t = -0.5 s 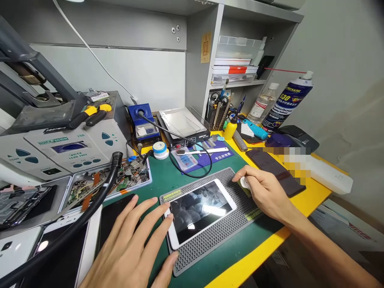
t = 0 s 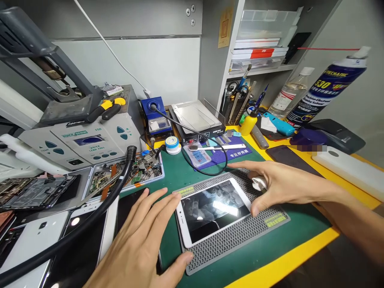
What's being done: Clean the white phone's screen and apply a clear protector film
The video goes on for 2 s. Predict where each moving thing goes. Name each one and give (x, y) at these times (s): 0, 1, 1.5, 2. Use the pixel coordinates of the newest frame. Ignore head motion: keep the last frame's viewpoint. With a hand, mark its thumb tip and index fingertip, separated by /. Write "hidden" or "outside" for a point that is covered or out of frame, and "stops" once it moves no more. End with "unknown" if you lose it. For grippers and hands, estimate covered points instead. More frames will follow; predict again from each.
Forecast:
left hand: (176, 241)/(179, 198) (177, 240)/(175, 191) stops
right hand: (251, 210)/(228, 164) (252, 208)/(232, 172) (254, 210)/(231, 172) (253, 207)/(233, 169)

